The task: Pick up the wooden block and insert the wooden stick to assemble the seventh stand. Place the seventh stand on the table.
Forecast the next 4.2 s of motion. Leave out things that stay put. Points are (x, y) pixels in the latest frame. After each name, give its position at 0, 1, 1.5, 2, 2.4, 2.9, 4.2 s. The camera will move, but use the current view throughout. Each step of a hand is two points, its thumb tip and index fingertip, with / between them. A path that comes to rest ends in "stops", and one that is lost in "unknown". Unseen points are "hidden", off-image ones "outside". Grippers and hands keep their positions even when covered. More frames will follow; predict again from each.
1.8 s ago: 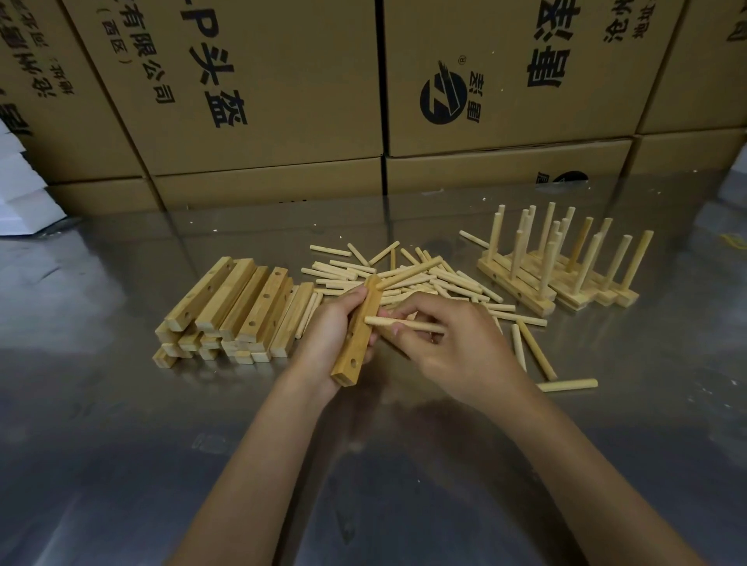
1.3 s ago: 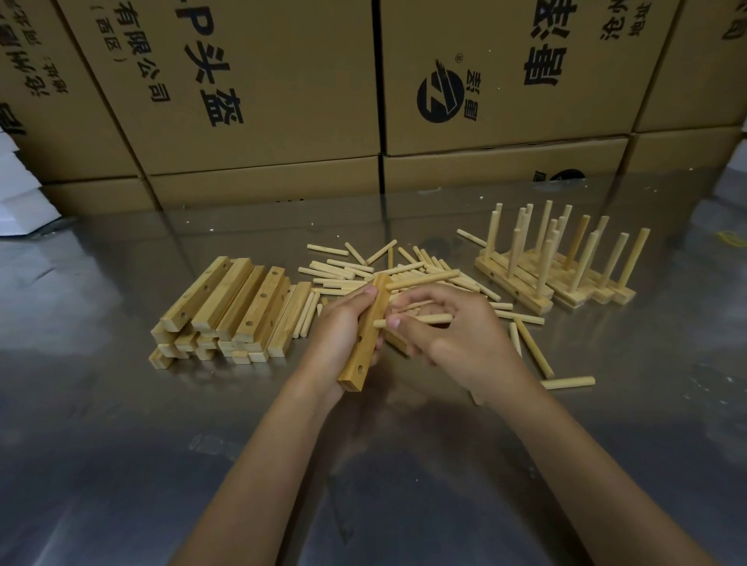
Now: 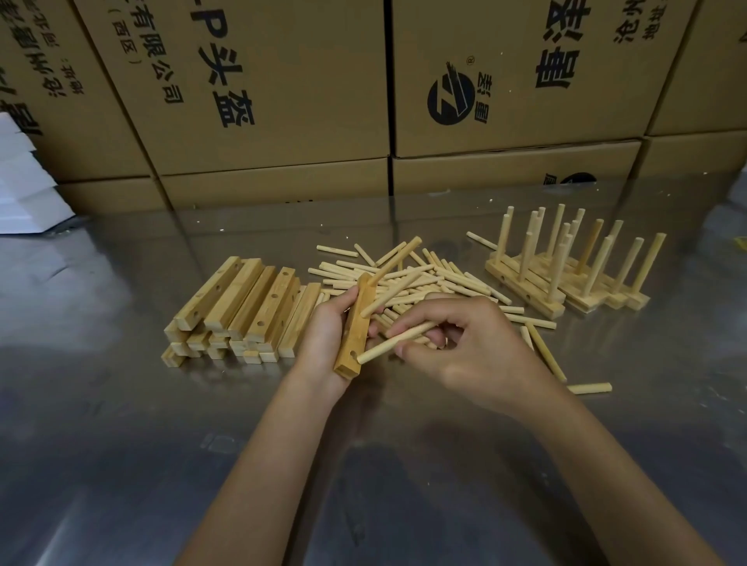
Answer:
wooden block with holes: (356, 326) (359, 326) (374, 294) (511, 273) (524, 290) (522, 289) (511, 285)
wooden stick: (394, 260) (394, 259) (354, 235) (480, 223) (501, 243) (500, 243) (484, 240)
wooden stick: (392, 293) (394, 296) (391, 250) (510, 235) (528, 255) (526, 258) (512, 254)
wooden stick: (397, 341) (394, 337) (434, 269) (547, 247) (564, 268) (561, 271) (546, 271)
left hand: (360, 289)/(383, 305) (354, 289)/(376, 299) (347, 282)/(344, 270) (377, 296)/(373, 270) (380, 295)/(379, 270) stops
right hand: (395, 349)/(382, 339) (370, 337)/(382, 349) (400, 315)/(408, 317) (528, 286)/(547, 272) (549, 303)/(553, 299) (544, 308)/(555, 300) (543, 303)/(531, 296)

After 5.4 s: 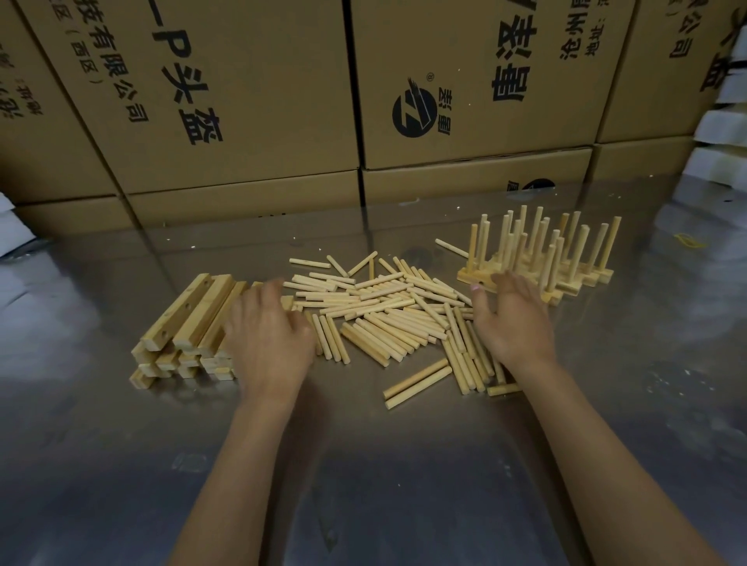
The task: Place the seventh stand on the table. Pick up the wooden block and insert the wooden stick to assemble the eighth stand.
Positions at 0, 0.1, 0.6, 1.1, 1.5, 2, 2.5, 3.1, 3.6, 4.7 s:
wooden block with holes: (249, 304) (249, 303) (303, 293) (394, 309) (329, 312) (329, 328) (338, 343) (346, 346) (345, 347) (329, 340)
wooden stick: (416, 378) (416, 378) (416, 378) (416, 378) (415, 380) (408, 363) (433, 310) (411, 300) (412, 302) (380, 282)
wooden stick: (419, 387) (419, 387) (419, 387) (419, 387) (419, 387) (413, 370) (415, 367) (415, 367) (415, 367) (374, 333)
left hand: (288, 314)/(279, 281) (273, 327)/(258, 296) (297, 314)/(293, 268) (398, 353)/(397, 281) (352, 334)/(356, 294) (327, 283)/(346, 308) (348, 299)/(367, 280) (362, 303)/(378, 281) (364, 304)/(378, 282) (337, 294)/(349, 279)
right hand: (477, 284)/(493, 276) (472, 283)/(486, 273) (430, 298)/(425, 294) (408, 299)/(405, 300) (426, 396)/(414, 378) (418, 369)/(404, 355) (411, 301)/(420, 295) (398, 305)/(393, 293) (400, 301)/(397, 295) (373, 336)/(355, 328)

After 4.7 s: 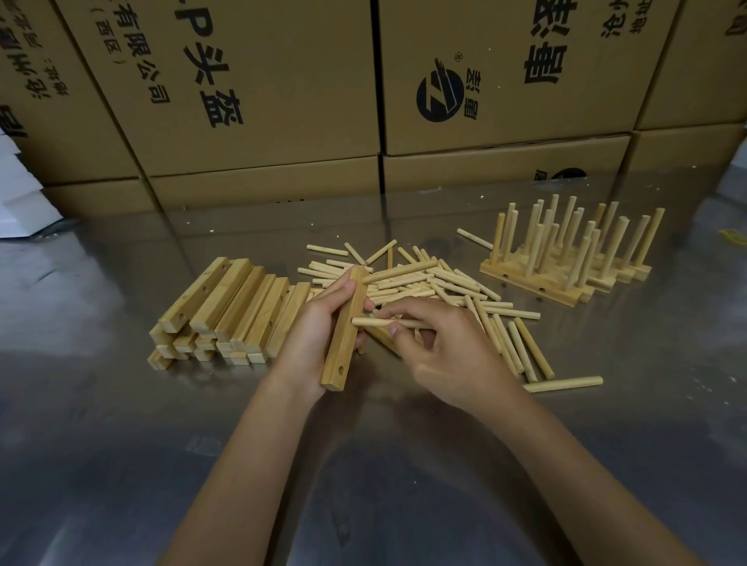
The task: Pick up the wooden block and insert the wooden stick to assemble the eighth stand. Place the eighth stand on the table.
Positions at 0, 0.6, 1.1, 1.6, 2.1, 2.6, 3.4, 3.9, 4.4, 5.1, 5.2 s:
wooden block with holes: (345, 329) (354, 330) (330, 325) (329, 325) (320, 322) (324, 323) (329, 309) (464, 252) (516, 287) stops
wooden stick: (400, 271) (413, 279) (374, 265) (372, 265) (349, 250) (359, 258) (340, 235) (472, 190) (486, 240) stops
wooden stick: (393, 323) (401, 326) (370, 306) (369, 304) (348, 286) (362, 297) (361, 280) (497, 224) (522, 256) stops
wooden stick: hidden hidden hidden (411, 339) (362, 344) (362, 347) (388, 327) (528, 257) (565, 269) stops
left hand: (355, 282)/(368, 267) (362, 283)/(374, 263) (334, 284)/(340, 268) (330, 284)/(338, 271) (318, 280)/(339, 285) (314, 282)/(326, 268) (300, 272)/(302, 262) (333, 273)/(316, 255) (319, 275)/(313, 263) (300, 317)/(295, 294) (294, 323)/(296, 293)
right hand: (392, 327)/(374, 318) (392, 322)/(375, 317) (422, 330)/(418, 330) (421, 341)/(425, 345) (381, 340)/(359, 340) (368, 346)/(357, 348) (348, 361)/(357, 358) (486, 288)/(490, 292) (563, 301)/(560, 294) (483, 307)/(489, 325) (472, 309)/(478, 329)

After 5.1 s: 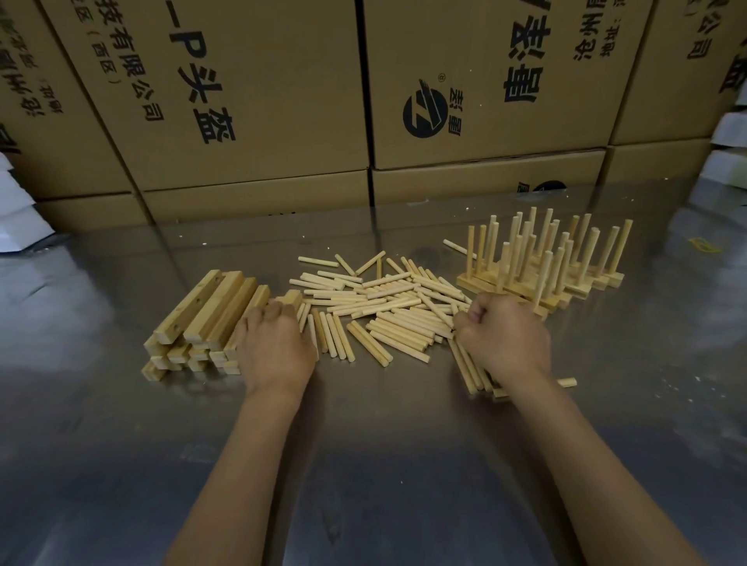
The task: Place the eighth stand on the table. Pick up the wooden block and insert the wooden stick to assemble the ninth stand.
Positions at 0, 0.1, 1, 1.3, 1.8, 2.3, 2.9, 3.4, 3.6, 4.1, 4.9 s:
wooden block with holes: (264, 319) (266, 318) (318, 339) (320, 340) (357, 348) (361, 350) (349, 340) (317, 335) (315, 336) (320, 336) (337, 339)
wooden stick: hidden hidden (382, 347) (384, 347) (419, 312) (423, 322) (412, 308) (371, 282) (365, 282) (367, 282) (392, 295)
wooden stick: hidden hidden hidden hidden hidden hidden hidden (382, 349) (383, 354) (358, 326) (379, 332)
left hand: (291, 327)/(287, 305) (286, 332)/(288, 304) (319, 305)/(335, 307) (321, 306)/(337, 308) (373, 313)/(387, 292) (383, 317)/(397, 291) (367, 304)/(378, 281) (322, 300)/(335, 286) (319, 301)/(333, 288) (326, 302)/(342, 288) (343, 302)/(357, 287)
right hand: (466, 314)/(472, 331) (455, 317)/(462, 335) (393, 354)/(401, 349) (391, 349)/(396, 349) (401, 308)/(394, 304) (407, 322)/(404, 337) (414, 284)/(402, 319) (390, 356)/(386, 351) (403, 347)/(395, 344) (385, 332)/(364, 318) (385, 326)/(370, 332)

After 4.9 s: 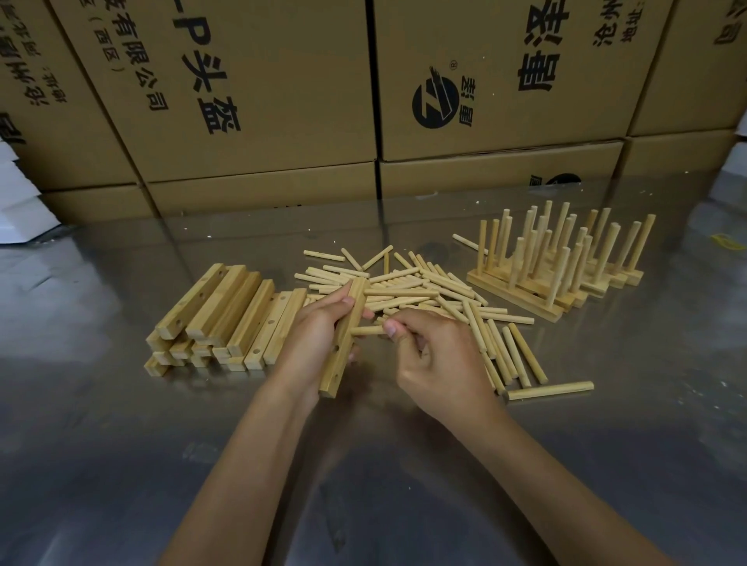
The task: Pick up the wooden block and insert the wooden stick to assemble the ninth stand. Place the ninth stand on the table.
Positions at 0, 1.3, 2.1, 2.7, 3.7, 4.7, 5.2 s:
wooden block with holes: (343, 337) (367, 344) (311, 322) (310, 323) (328, 322) (363, 291) (503, 293)
wooden stick: (400, 292) (430, 312) (342, 255) (336, 255) (373, 266) (360, 226) (472, 245)
wooden stick: (386, 330) (409, 351) (345, 288) (339, 287) (376, 306) (395, 254) (503, 261)
wooden stick: hidden hidden (405, 341) (358, 356) (366, 360) (433, 283) (537, 278)
left hand: (350, 298)/(364, 283) (378, 304)/(392, 280) (310, 290)/(325, 275) (312, 285)/(328, 286) (330, 284)/(332, 264) (353, 283)/(330, 255) (396, 297)/(373, 264)
right hand: (393, 325)/(377, 330) (380, 347)/(372, 374) (413, 349)/(410, 353) (368, 358)/(342, 352) (352, 362)/(338, 349) (395, 325)/(405, 327) (532, 313)/(533, 307)

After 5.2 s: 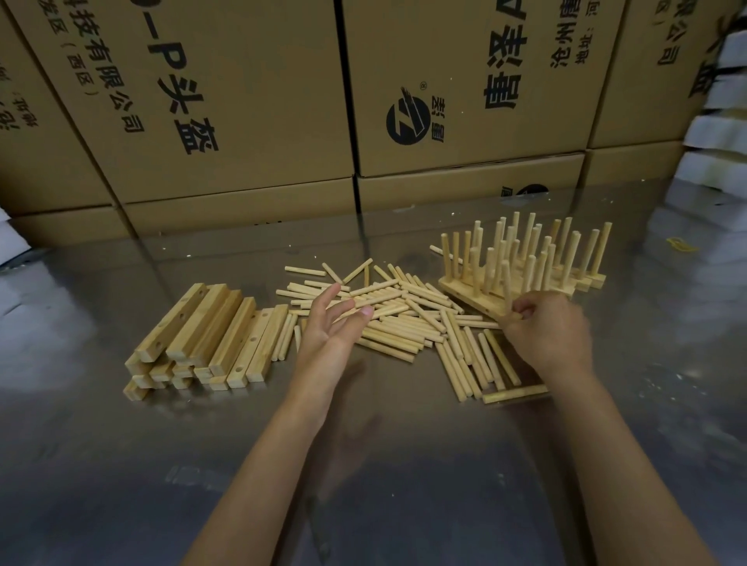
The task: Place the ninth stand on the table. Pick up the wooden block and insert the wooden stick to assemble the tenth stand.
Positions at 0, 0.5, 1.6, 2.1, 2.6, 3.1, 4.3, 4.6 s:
wooden block with holes: (476, 301) (478, 303) (461, 300) stops
wooden block with holes: (267, 342) (267, 342) (267, 342) (275, 325) (290, 354) (295, 344) (334, 369) (334, 359)
wooden stick: (475, 271) (487, 274) (461, 268) stops
wooden stick: (507, 286) (524, 285) (490, 282) stops
wooden stick: hidden hidden hidden hidden hidden (386, 359) (397, 336) (402, 319)
left hand: (374, 310)/(351, 279) (361, 305)/(346, 284) (344, 310)/(339, 291) (291, 344)/(283, 333) (301, 344)/(293, 318) (289, 323)/(307, 309) (358, 325)/(374, 316) (351, 313)/(367, 314)
right hand: (505, 319)/(505, 313) (520, 318)/(513, 319) (498, 314)/(489, 308) (457, 312)/(447, 317) (341, 389)/(323, 359) (383, 359)/(383, 345) (394, 329)/(385, 341) (397, 301)/(392, 314)

